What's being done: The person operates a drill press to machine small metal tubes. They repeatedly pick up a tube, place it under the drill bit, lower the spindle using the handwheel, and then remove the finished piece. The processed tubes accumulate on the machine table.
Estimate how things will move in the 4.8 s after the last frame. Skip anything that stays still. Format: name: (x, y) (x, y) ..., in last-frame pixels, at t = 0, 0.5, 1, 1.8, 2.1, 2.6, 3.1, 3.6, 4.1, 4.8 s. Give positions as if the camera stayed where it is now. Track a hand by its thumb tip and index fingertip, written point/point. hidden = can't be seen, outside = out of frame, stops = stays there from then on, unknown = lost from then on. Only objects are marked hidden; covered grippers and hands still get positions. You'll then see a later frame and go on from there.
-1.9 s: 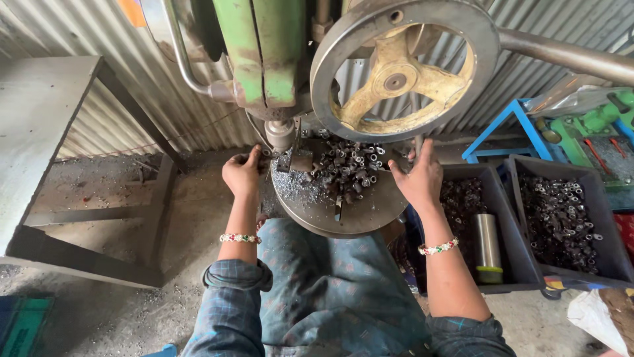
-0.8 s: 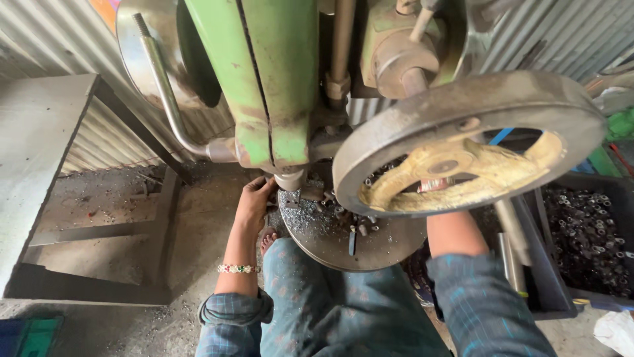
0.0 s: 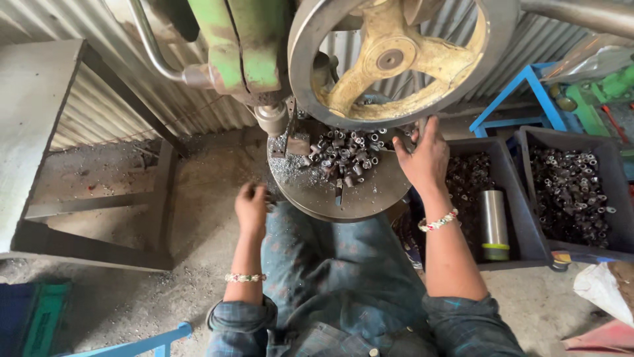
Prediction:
steel drill press feed lever: (422, 127) (417, 120) (418, 119) (423, 95) (419, 106) (441, 161) (424, 124) (425, 125) (421, 96) (475, 164)
small metal tube: (263, 195) (326, 194) hidden hidden hidden hidden hidden hidden hidden hidden
small metal tube: hidden hidden (312, 158) (263, 143) (266, 142) (261, 142) (257, 142) (262, 138) (269, 143) hidden
left hand: (262, 185)/(262, 181) (337, 194)/(326, 175) (317, 175)/(314, 160) (261, 146)/(260, 139) (262, 141)/(266, 135) (253, 150)/(254, 142) (249, 131)/(251, 140) (254, 132)/(255, 140) (262, 133)/(265, 139) (250, 138)/(256, 135)
right hand: (395, 140)/(424, 123) (392, 140)/(424, 116) (394, 140)/(424, 118) (397, 138)/(422, 121) (386, 130)/(399, 114) (373, 80)/(397, 57) (396, 144)/(424, 126) (394, 144)/(428, 120) (395, 139)/(426, 118) (366, 117)/(394, 85)

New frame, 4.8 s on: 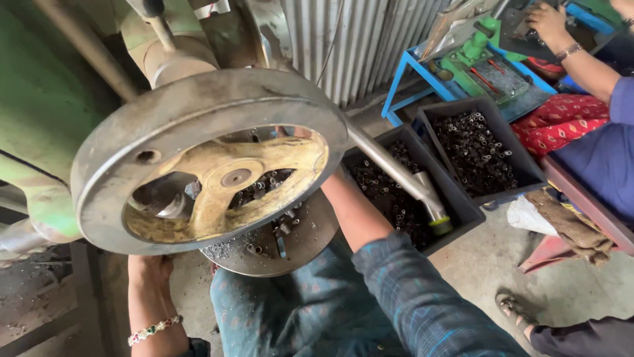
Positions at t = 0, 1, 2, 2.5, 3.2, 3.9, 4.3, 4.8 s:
steel drill press feed lever: (388, 164) (420, 140) (330, 140) (328, 140) (330, 143) (322, 115) (446, 106) (406, 157)
small metal tube: hidden (184, 220) (263, 236) hidden hidden hidden hidden hidden
small metal tube: hidden hidden hidden (277, 217) (227, 234) (184, 218) (178, 213) (177, 212)
left hand: (159, 219)/(165, 211) (169, 204)/(175, 205) (274, 239)/(268, 237) (293, 229)/(286, 216) (242, 236)/(222, 224) (183, 211)/(182, 209) (177, 212)/(182, 210) (179, 214)/(180, 209)
right hand: (277, 153)/(292, 115) (281, 129)/(301, 98) (309, 160)/(323, 133) (309, 160)/(322, 130) (310, 159)/(325, 125) (313, 155)/(326, 152) (288, 143)/(301, 110) (279, 109)/(287, 90)

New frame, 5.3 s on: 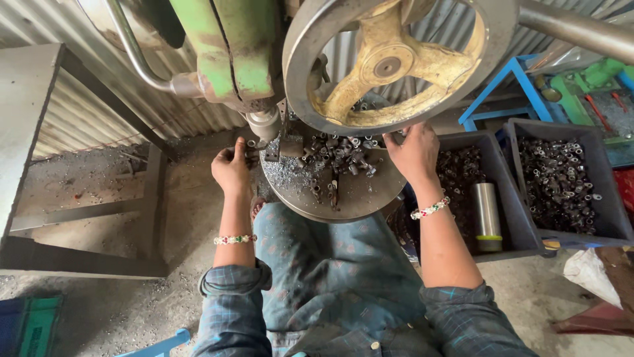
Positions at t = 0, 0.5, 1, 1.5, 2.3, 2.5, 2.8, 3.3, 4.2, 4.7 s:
steel drill press feed lever: (410, 91) (578, 70) (480, 167) (417, 87) (415, 110) (415, 107) (420, 110) (423, 79) (511, 141) (424, 116)
small metal tube: (253, 145) (259, 146) (258, 147) (255, 179) hidden hidden hidden hidden hidden hidden
small metal tube: hidden hidden hidden hidden (371, 157) (368, 153) (321, 181) (253, 139) stops
left hand: (240, 139)/(245, 149) (255, 136)/(257, 145) (259, 133)/(264, 136) (253, 179)/(252, 186) (379, 185)/(376, 178) (381, 179)/(376, 171) (327, 187)/(320, 179) (254, 143)/(253, 139) (259, 135)/(259, 131) (248, 133)/(250, 146)
right hand: (386, 133)/(410, 121) (381, 123)/(402, 106) (374, 57)/(393, 42) (390, 134)/(413, 125) (386, 128)/(413, 104) (387, 127)/(416, 101) (389, 127)/(417, 106) (393, 127)/(417, 120) (370, 63)/(396, 47) (391, 137)/(422, 117)

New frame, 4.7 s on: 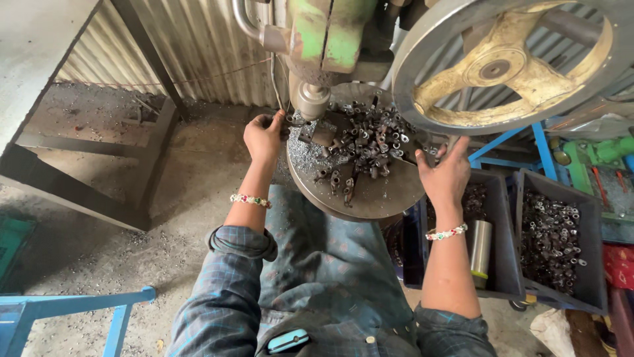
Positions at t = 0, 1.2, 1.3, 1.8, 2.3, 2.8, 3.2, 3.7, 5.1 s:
steel drill press feed lever: (454, 141) (449, 147) (449, 148) (449, 137) (448, 136) (459, 104) (460, 109) (466, 121) (592, 54)
small metal tube: (288, 118) (279, 115) (259, 123) (299, 170) hidden hidden hidden hidden hidden
small metal tube: hidden hidden hidden hidden (348, 133) (271, 133) (290, 123) (295, 119) (289, 113)
left hand: (283, 111)/(280, 123) (267, 108)/(269, 117) (251, 120)/(253, 129) (310, 172)/(304, 170) (347, 149)/(350, 132) (277, 135)/(269, 123) (290, 128)/(286, 116) (294, 117)/(300, 112) (287, 111)/(279, 123)
right hand: (417, 152)/(452, 141) (417, 120)/(443, 110) (420, 146)/(448, 138) (417, 147)/(457, 125) (417, 146)/(453, 127) (419, 143)/(444, 139) (419, 144)/(445, 142) (419, 143)/(431, 138) (418, 147)/(439, 142)

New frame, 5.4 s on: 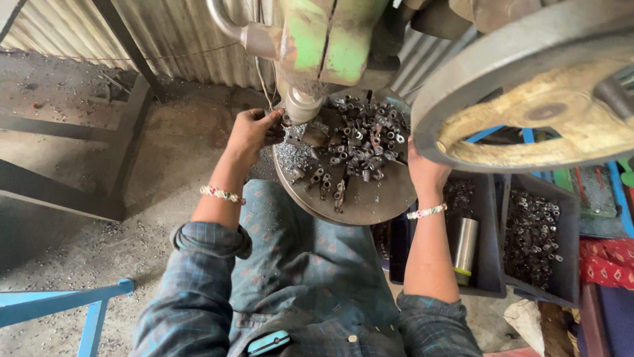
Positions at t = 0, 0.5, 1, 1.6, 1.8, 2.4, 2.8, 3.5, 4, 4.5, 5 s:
steel drill press feed lever: (614, 97) (462, 52) (448, 146) (445, 140) (447, 142) (451, 138) (451, 141) (454, 120) (446, 122) (439, 125) (435, 127)
small metal tube: (283, 119) (280, 115) (306, 190) (358, 198) (358, 198) (358, 198) (358, 198) (358, 198) (358, 198) (358, 198) hidden
small metal tube: hidden hidden hidden hidden (292, 135) (263, 122) (277, 112) (268, 113) (303, 161) hidden hidden
handful of small metal tubes: hidden hidden hidden (325, 181) (325, 181) (325, 181) (325, 181) (325, 181) (325, 181) (314, 174) (337, 177)
left hand: (280, 107)/(280, 117) (285, 103)/(286, 111) (315, 185)/(304, 178) (315, 159)/(303, 153) (312, 155)/(301, 145) (268, 128)/(261, 120) (284, 121)/(278, 105) (259, 107)/(261, 108) (306, 154)/(303, 161) (319, 179)/(303, 164) (359, 200)/(345, 175)
right hand: (409, 137)/(425, 131) (411, 72)/(458, 50) (413, 151)/(456, 131) (412, 148)/(448, 132) (413, 147)/(447, 132) (415, 146)/(452, 127) (417, 146)/(453, 129) (417, 133)/(450, 120) (412, 132)/(428, 136) (410, 129)/(440, 119) (409, 129)/(440, 114)

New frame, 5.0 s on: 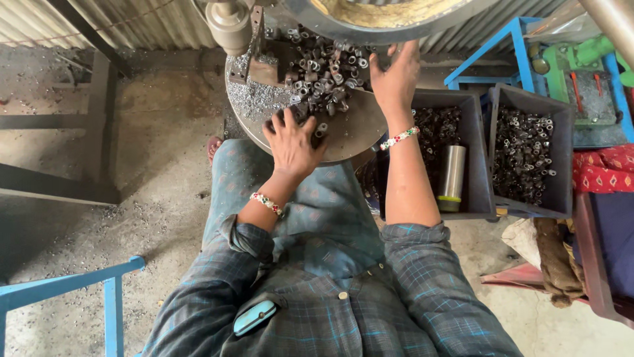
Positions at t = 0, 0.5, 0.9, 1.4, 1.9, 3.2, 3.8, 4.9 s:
steel drill press feed lever: (400, 48) (399, 49) (392, 33) (377, 24) (359, 20) (394, 31) outside (620, 36)
handful of small metal tubes: (305, 121) (303, 116) (293, 117) (300, 221) hidden hidden hidden hidden
small metal tube: hidden hidden hidden hidden hidden (323, 93) (291, 115) (226, 52)
left hand: (330, 141)/(312, 117) (318, 143)/(318, 118) (306, 127)/(296, 107) (301, 209)/(307, 207) (443, 197)/(446, 194) (338, 116)/(330, 101) (301, 121)/(286, 110) (221, 48)/(223, 47)
right hand: (374, 56)/(403, 31) (372, 55)/(399, 36) (365, 56)/(400, 30) (349, 62)/(399, 23) (337, 71)/(370, 33) (358, 59)/(386, 35) (367, 58)/(390, 50) (380, 51)/(418, 21)

